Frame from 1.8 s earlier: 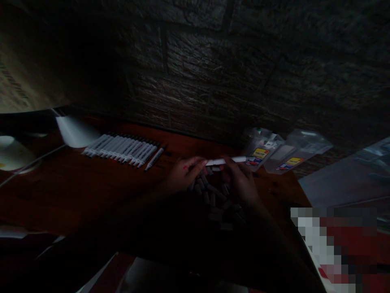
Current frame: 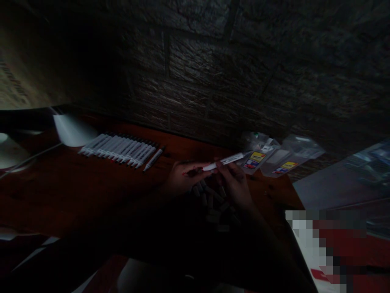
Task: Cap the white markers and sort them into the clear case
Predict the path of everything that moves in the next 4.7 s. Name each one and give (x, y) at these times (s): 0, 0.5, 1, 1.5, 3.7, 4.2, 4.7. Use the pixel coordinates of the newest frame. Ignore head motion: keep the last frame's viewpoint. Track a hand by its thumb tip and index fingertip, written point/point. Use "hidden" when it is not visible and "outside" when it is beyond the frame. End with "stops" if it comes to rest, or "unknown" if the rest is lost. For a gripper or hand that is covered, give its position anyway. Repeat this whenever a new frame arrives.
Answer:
white marker with pink end: (224, 161) (225, 158) (228, 159) (228, 160) (228, 177) (232, 179) (232, 183)
left hand: (210, 174)/(212, 164) (214, 181)/(211, 173) (207, 170)/(208, 170) (208, 172)/(210, 171) (217, 194)/(217, 190) (218, 194)/(221, 186) (221, 200)/(221, 192)
right hand: (218, 161)/(214, 162) (220, 160)/(220, 161) (232, 154)/(220, 155) (232, 154)/(223, 166) (231, 155)/(231, 165) (258, 149)/(246, 173) (249, 151)/(243, 165)

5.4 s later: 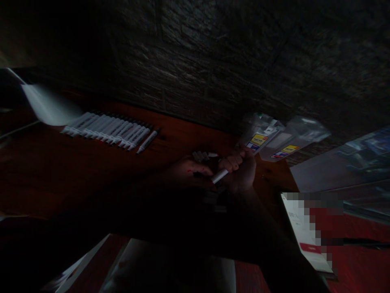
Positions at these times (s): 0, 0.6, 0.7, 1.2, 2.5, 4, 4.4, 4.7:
white marker with pink end: (228, 169) (219, 158) (214, 155) (195, 131) (201, 149) (235, 159) (232, 157) (231, 156)
white marker cap: hidden hidden hidden hidden (224, 143) (253, 145) stops
left hand: (214, 188)/(215, 183) (212, 170)/(216, 162) (210, 162)/(214, 155) (194, 140)/(195, 137) (203, 154)/(206, 147) (206, 159)/(209, 157) stops
right hand: (247, 137)/(246, 160) (240, 131)/(227, 147) (232, 134)/(218, 142) (213, 157)/(208, 153) (217, 148)/(224, 130) (270, 135)/(244, 157) stops

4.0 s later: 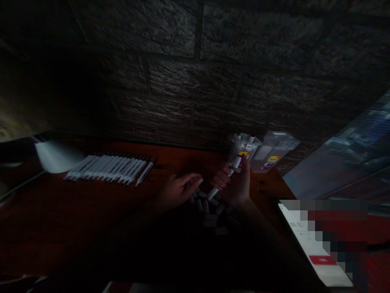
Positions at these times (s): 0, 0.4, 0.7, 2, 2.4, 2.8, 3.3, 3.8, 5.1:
white marker with pink end: (224, 177) (221, 176) (220, 176) (229, 181) (229, 180) (219, 172) (212, 164) (212, 161) (216, 159)
white marker cap: (236, 163) (235, 163) (233, 163) (243, 169) (244, 169) (229, 164) (228, 158) (231, 155) (234, 149)
left hand: (200, 181)/(203, 179) (199, 180)/(203, 179) (200, 181)/(202, 178) (201, 183)/(204, 183) (202, 184)/(204, 184) (205, 187)/(208, 183) (196, 173)/(198, 168) stops
right hand: (248, 152)/(232, 174) (249, 152)/(229, 173) (247, 152)/(229, 173) (254, 153)/(240, 177) (255, 154)/(241, 176) (234, 151)/(226, 164) (217, 162)/(221, 159) (221, 160)/(224, 162) (225, 157)/(225, 157)

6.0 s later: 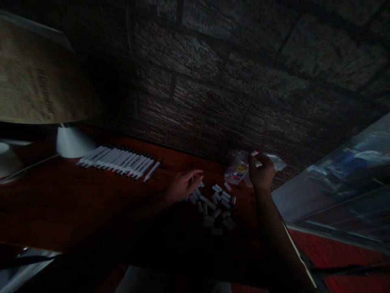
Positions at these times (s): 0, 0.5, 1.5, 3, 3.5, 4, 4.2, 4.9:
white marker with grey tips: (152, 171) (152, 171) hidden (194, 178) (195, 181) (194, 179) (194, 176) (188, 167)
left hand: (202, 178)/(204, 173) (202, 179)/(204, 176) (169, 163)/(165, 162) (194, 170)/(196, 166) (196, 176)/(195, 168) (196, 173)/(195, 166) (194, 167)/(193, 163) (185, 156)/(185, 160)
right hand: (251, 154)/(252, 156) (247, 167)/(246, 163) (213, 178)/(218, 190) (206, 188)/(201, 187) (205, 188)/(202, 186) (205, 186)/(203, 184) (208, 183)/(205, 183) (218, 180)/(216, 182)

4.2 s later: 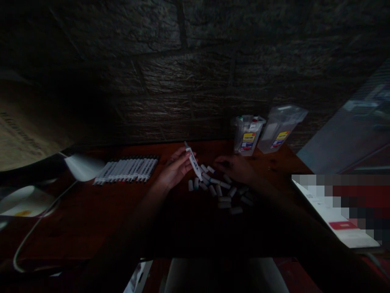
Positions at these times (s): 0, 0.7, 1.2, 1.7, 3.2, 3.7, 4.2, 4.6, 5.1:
white marker with grey tips: (194, 163) (188, 155) (189, 158) (187, 155) (182, 155) (187, 156) (199, 159) (216, 149) (219, 147)
white marker cap: hidden hidden hidden hidden (203, 162) (205, 163) (215, 166) hidden hidden
left hand: (192, 153)/(189, 149) (181, 144)/(182, 148) (184, 144)/(185, 148) (183, 144)/(183, 149) (180, 144)/(179, 150) (189, 148)/(189, 149) (199, 156)/(201, 152) (207, 168)/(206, 154) (204, 165)/(204, 160)
right hand: (215, 164)/(213, 165) (226, 157)/(225, 160) (212, 188)/(213, 187) (215, 190)/(211, 186) (208, 166)/(206, 158) (207, 167)/(204, 162) (208, 170)/(201, 160) (218, 150)/(214, 147) (222, 145)/(216, 154)

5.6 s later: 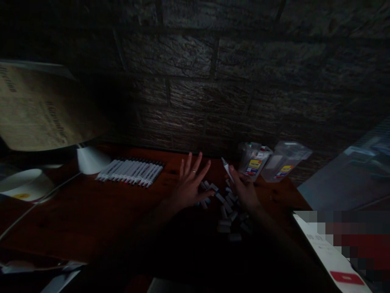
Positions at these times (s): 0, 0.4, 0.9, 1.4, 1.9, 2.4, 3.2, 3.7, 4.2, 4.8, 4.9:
white marker with grey tips: (229, 172) (223, 175) (213, 180) (207, 181) (197, 169) (172, 167) (172, 168) (176, 172) (176, 173) (188, 172) (191, 173)
white marker cap: hidden hidden hidden hidden (201, 167) (167, 160) (163, 159) (167, 162) (167, 164) (178, 163) (182, 164)
white marker cap: hidden hidden hidden hidden hidden hidden hidden hidden (230, 177) (210, 187) (210, 188)
left hand: (215, 195)/(212, 162) (217, 190)/(225, 172) (210, 182)/(217, 176) (212, 184)/(214, 173) (203, 172)/(202, 168) (160, 148)/(170, 168) (153, 152)/(167, 170) (155, 152)/(171, 171) (160, 153)/(171, 172) (172, 154)/(187, 172) (175, 154)/(189, 172)
right hand: (231, 166)/(226, 179) (225, 170)/(222, 181) (218, 176)/(217, 176) (217, 181)/(215, 177) (240, 182)/(238, 183) (248, 194)/(249, 194) (245, 198)/(243, 195) (241, 184)/(237, 179) (228, 180)/(226, 173) (210, 192)/(207, 185) (210, 192)/(207, 185)

